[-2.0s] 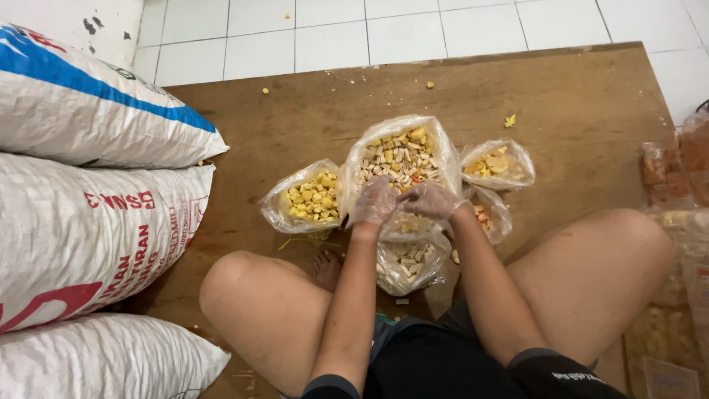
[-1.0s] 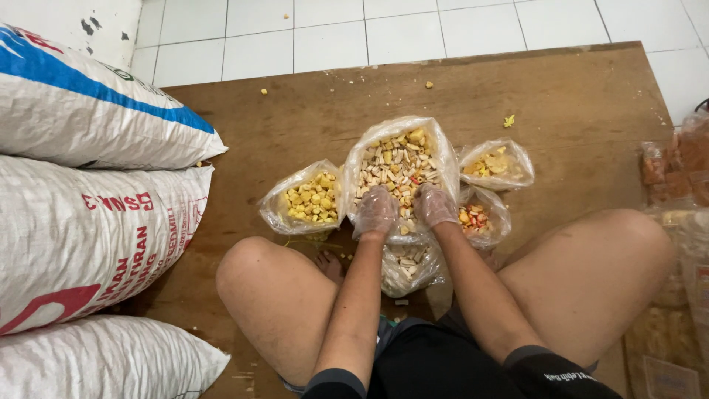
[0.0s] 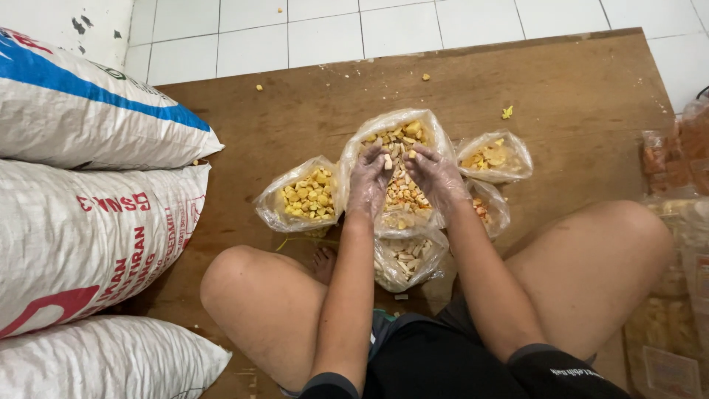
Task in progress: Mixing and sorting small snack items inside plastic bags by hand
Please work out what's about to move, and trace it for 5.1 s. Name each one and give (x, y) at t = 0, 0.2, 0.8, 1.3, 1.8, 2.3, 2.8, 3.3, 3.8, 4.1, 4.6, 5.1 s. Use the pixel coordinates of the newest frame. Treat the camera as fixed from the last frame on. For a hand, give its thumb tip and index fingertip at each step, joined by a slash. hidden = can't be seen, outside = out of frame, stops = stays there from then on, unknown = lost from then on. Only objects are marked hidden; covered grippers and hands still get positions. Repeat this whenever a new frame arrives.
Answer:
white snack piece: hidden hidden hidden hidden hidden hidden hidden (404, 160) (401, 162) (399, 164) (374, 224) hidden
left hand: (383, 158)/(377, 148) (383, 158)/(376, 146) (403, 222)/(407, 211) (403, 217)/(398, 212) (387, 210)/(384, 208) (384, 203)/(377, 204) (381, 207)/(375, 206) (384, 166)/(380, 157) (410, 229)/(406, 226) (392, 199)/(386, 196) (386, 208)/(382, 203) (379, 203)/(379, 206)
right hand: (416, 156)/(416, 149) (412, 154)/(411, 147) (403, 158)/(400, 152) (354, 190)/(347, 163) (408, 212)/(416, 203) (422, 200)/(421, 199) (412, 184)/(410, 183) (408, 162)/(410, 152) (422, 155)/(425, 155) (402, 166)/(401, 157) (376, 216)/(374, 214) (404, 202)/(407, 196)

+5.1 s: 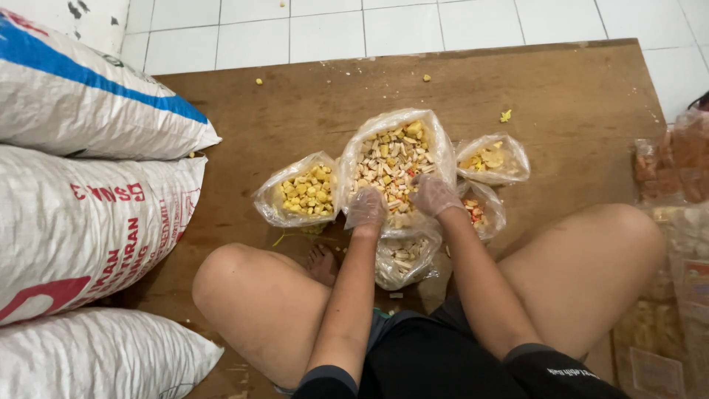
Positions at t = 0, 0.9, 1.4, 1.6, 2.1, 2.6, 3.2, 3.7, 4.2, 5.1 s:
white snack piece: hidden hidden (394, 163) (390, 160) (379, 155) (382, 150) (386, 144) (384, 143) (367, 146) (344, 140)
few pale yellow snack pieces: hidden hidden hidden hidden (417, 158) (417, 152) (417, 144) (416, 144) (396, 148) hidden
left hand: (377, 201)/(376, 205) (382, 205)/(378, 205) (392, 166)/(392, 159) (388, 161)/(387, 156) (378, 157)/(376, 150) (397, 171)/(397, 166) (385, 142)/(381, 139) (382, 143)/(377, 140) (366, 147)/(361, 145) (341, 143)/(337, 139)
right hand: (402, 201)/(405, 195) (410, 206)/(414, 206) (413, 204)/(416, 198) (409, 202)/(413, 196) (408, 162)/(406, 160) (422, 154)/(414, 147) (422, 144)/(410, 136) (423, 138)/(407, 127) (405, 155)/(402, 139) (354, 173)/(348, 160)

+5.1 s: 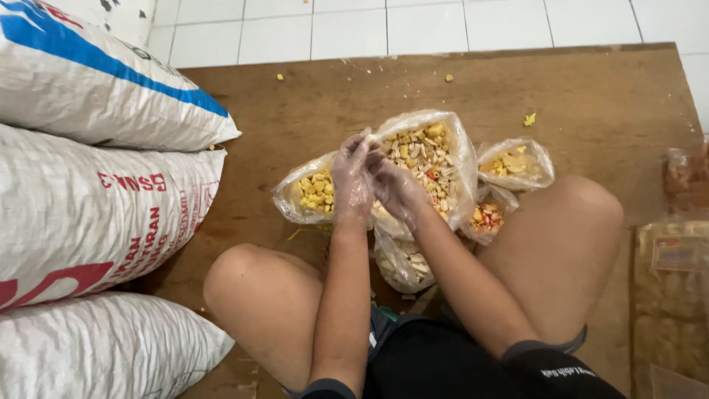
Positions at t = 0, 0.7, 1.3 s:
white snack piece: (369, 140) (403, 151) hidden
left hand: (366, 142)/(361, 138) (400, 154)/(398, 149) (407, 195)/(410, 201)
right hand: (375, 173)/(370, 160) (480, 192)/(480, 189) (443, 173)/(440, 172)

